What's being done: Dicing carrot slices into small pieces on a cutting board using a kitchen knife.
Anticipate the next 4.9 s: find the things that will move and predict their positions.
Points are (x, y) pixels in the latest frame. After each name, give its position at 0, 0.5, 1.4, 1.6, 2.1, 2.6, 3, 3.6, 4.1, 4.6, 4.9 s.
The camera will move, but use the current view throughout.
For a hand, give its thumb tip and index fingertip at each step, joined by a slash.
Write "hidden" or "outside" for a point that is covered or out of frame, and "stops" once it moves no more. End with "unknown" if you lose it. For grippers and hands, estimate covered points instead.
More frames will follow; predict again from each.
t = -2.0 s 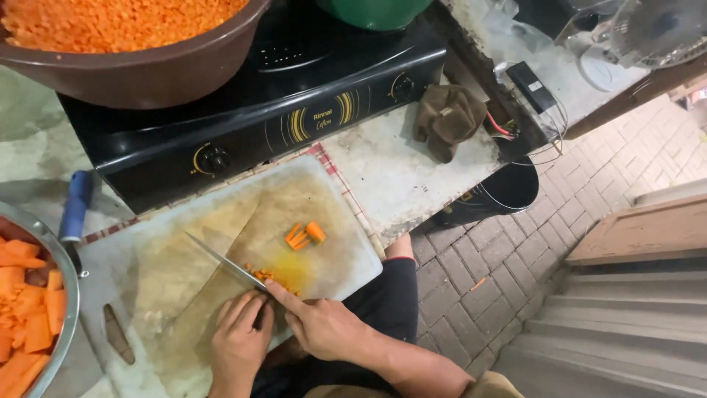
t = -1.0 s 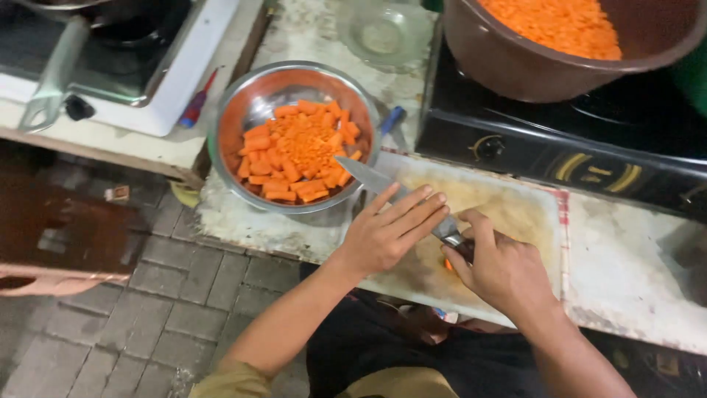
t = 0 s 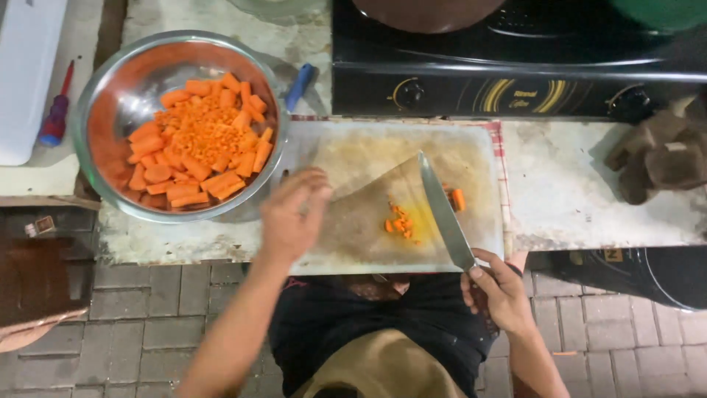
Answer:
kitchen knife with dark handle: (456, 243) (428, 268) (395, 254) (333, 236) (394, 240) (484, 260) (446, 264) (432, 254) (422, 239) (416, 231) (416, 224)
small pile of diced carrot: (399, 223) hidden hidden (292, 174) hidden hidden hidden hidden hidden hidden hidden
fanned bunch of carrot slices: (447, 196) (447, 196) (447, 196) (447, 196) (447, 196) (444, 201) (416, 240) stops
left hand: (326, 187)/(330, 187) (439, 217)/(416, 184) (409, 199)/(387, 169) (300, 164)/(268, 142) (258, 122)/(234, 96) (448, 203)/(450, 191) (419, 244)/(419, 234) (412, 242)/(409, 241) stops
right hand: (473, 270)/(466, 255) (438, 282)/(430, 272) (398, 267)/(399, 260) (341, 264)/(335, 244) (407, 279)/(402, 256) (484, 292)/(484, 273) (448, 290)/(447, 269) (444, 282)/(437, 262) (434, 270)/(430, 257) (426, 262)/(425, 248) (423, 247)/(424, 236)

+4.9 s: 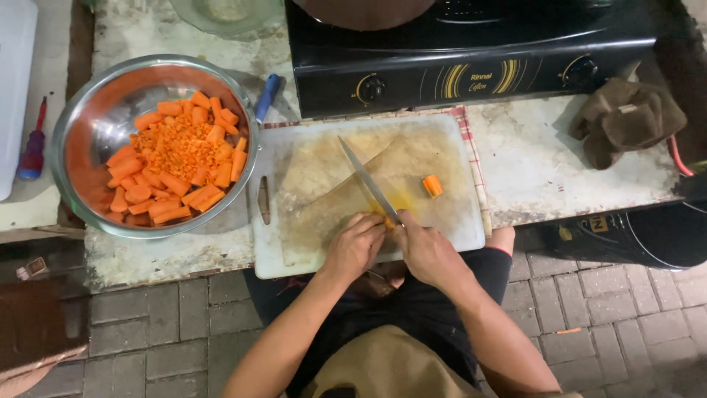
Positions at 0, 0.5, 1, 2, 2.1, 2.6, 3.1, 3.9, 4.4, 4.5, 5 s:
kitchen knife with dark handle: (390, 211) (393, 221) (387, 214) (395, 221) (395, 223) (390, 228) (383, 210) (379, 213) (386, 227) stops
fanned bunch of carrot slices: (389, 222) (385, 225) (385, 225) (384, 226) (383, 226) (382, 225) (382, 223) (377, 204) (379, 204) (379, 205) (378, 212)
left hand: (386, 228)/(388, 230) (386, 229)/(389, 227) (385, 222)/(388, 221) (384, 234)/(386, 227) (384, 230)/(387, 227) (383, 226)/(383, 222) (383, 233)/(380, 217) (379, 222)/(380, 221) (380, 226)/(378, 223) (379, 226)/(378, 223) (377, 218)/(376, 218)
right hand: (399, 231)/(400, 222) (406, 245)/(403, 236) (397, 239)/(397, 230) (409, 243)/(407, 241) (408, 246)/(404, 239) (400, 257)/(401, 240) (392, 236)/(393, 230) (390, 245)/(392, 237) (394, 256)/(397, 241) (393, 259)/(397, 249) (393, 247)/(398, 233)

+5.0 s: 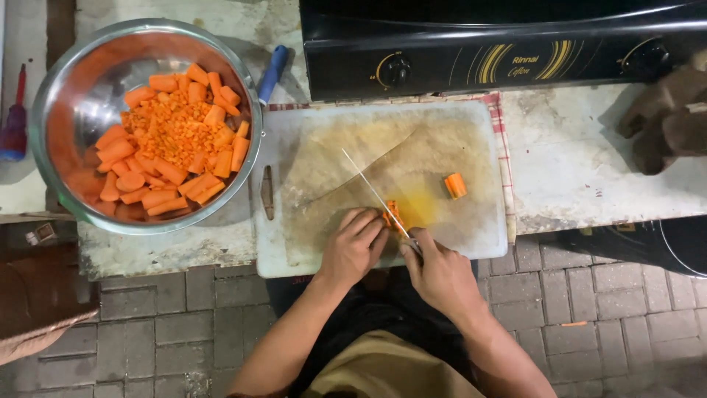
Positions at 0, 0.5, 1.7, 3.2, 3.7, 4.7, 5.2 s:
kitchen knife with dark handle: (400, 226) (387, 224) (442, 259) (504, 245) (487, 249) (411, 241) (408, 242)
stack of carrot slices: (455, 186) (455, 186) (455, 186) (455, 186) (457, 191) (393, 231) (395, 229)
left hand: (391, 223)/(390, 223) (410, 241)/(425, 229) (399, 212)/(389, 180) (404, 188)/(418, 168) (450, 196)/(453, 190) (402, 248)/(388, 235) (397, 237)/(391, 232)
right hand: (407, 252)/(413, 237) (416, 262)/(428, 245) (457, 279)/(450, 264) (504, 277)/(505, 258) (489, 280)/(488, 261) (437, 283)/(427, 250) (434, 289)/(422, 251)

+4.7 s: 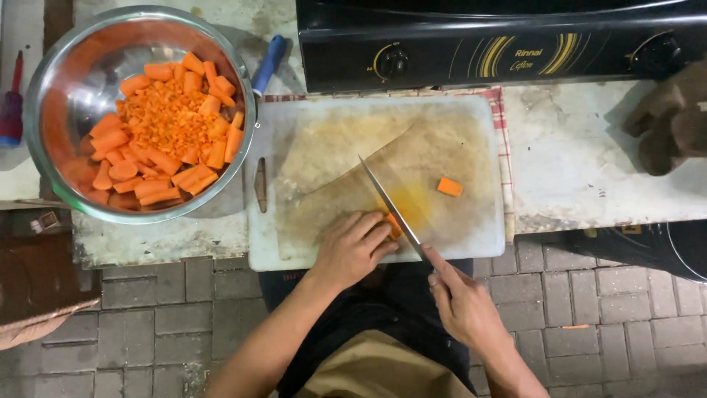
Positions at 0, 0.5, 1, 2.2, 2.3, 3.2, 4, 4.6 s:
kitchen knife with dark handle: (411, 237) (408, 238) (400, 221) (389, 214) (387, 214) (390, 218) (410, 228) (431, 249)
stack of carrot slices: (392, 226) (394, 222) (395, 232) hidden hidden (387, 210) (388, 229) (393, 227)
left hand: (401, 244)/(388, 230) (397, 232)/(391, 227) (400, 239)/(395, 229) (391, 239)/(390, 231) (391, 241)/(389, 235) (386, 227)/(387, 230) (389, 231)/(389, 228) (394, 237)/(391, 216)
right hand: (436, 280)/(427, 246) (433, 286)/(422, 247) (425, 259)/(409, 224) (408, 255)/(396, 218) (410, 252)/(397, 214) (411, 260)/(400, 221) (410, 256)/(409, 227) (437, 282)/(438, 253)

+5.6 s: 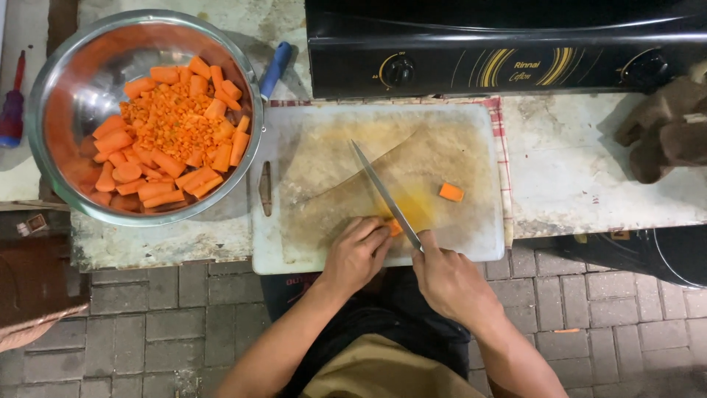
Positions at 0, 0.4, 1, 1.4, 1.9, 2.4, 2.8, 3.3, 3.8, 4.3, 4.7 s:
kitchen knife with dark handle: (407, 227) (401, 224) (403, 225) (398, 218) (399, 216) (393, 215) (392, 209) (392, 217) (389, 208) (393, 223) (386, 215)
right hand: (418, 259)/(420, 251) (411, 255)/(418, 257) (417, 255)/(423, 255) (408, 252)/(415, 254) (407, 242)/(415, 249) (402, 250)/(410, 250) (401, 237)/(410, 239) (403, 252)/(413, 253) (398, 238)/(410, 239) (402, 256)/(411, 259) (396, 249)/(404, 249)

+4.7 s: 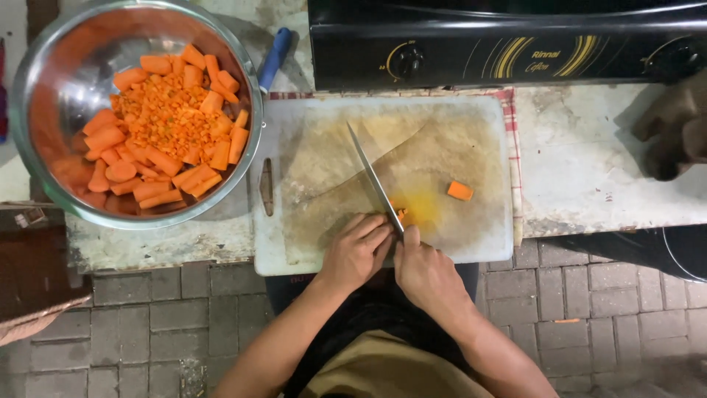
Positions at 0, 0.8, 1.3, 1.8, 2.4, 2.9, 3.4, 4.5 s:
kitchen knife with dark handle: (392, 214) (403, 239) (513, 307) (449, 267) (384, 257) (324, 259) (510, 252) (427, 250)
rectangular carrot slice: (460, 190) (460, 190) (460, 190) (460, 190) (460, 190) (460, 190) (460, 190) (403, 225)
left hand: (395, 230)/(391, 233) (427, 249)/(429, 242) (409, 221)/(415, 219) (399, 204)/(389, 176) (379, 186)/(364, 155) (53, 77)/(118, 56) (433, 185)/(440, 172) (393, 234)/(403, 234)
right hand: (402, 249)/(410, 249) (418, 274)/(437, 258) (527, 348)/(548, 330) (467, 285)/(457, 274) (392, 278)/(389, 269) (339, 281)/(331, 269) (501, 285)/(506, 272) (435, 282)/(437, 260)

